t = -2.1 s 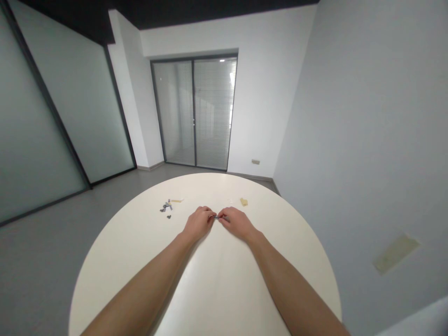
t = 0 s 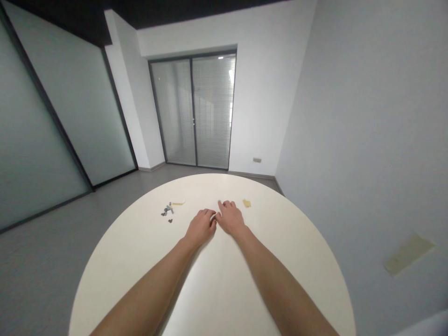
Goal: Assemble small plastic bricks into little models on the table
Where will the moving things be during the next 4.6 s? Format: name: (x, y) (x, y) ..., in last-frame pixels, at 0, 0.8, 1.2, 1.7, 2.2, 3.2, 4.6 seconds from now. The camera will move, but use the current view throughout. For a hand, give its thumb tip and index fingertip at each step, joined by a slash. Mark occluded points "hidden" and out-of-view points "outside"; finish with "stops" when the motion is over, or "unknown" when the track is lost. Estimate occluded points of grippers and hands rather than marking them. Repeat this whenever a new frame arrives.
left hand: (215, 219)/(217, 217) (204, 216)/(193, 210) (201, 215)/(189, 210) (197, 212)/(184, 207) (215, 220)/(203, 209) (212, 221)/(218, 210) (214, 223)/(218, 220)
right hand: (219, 212)/(219, 201) (220, 213)/(221, 205) (222, 215)/(221, 207) (225, 220)/(223, 214) (229, 223)/(224, 215) (226, 219)/(221, 217) (224, 223)/(220, 220)

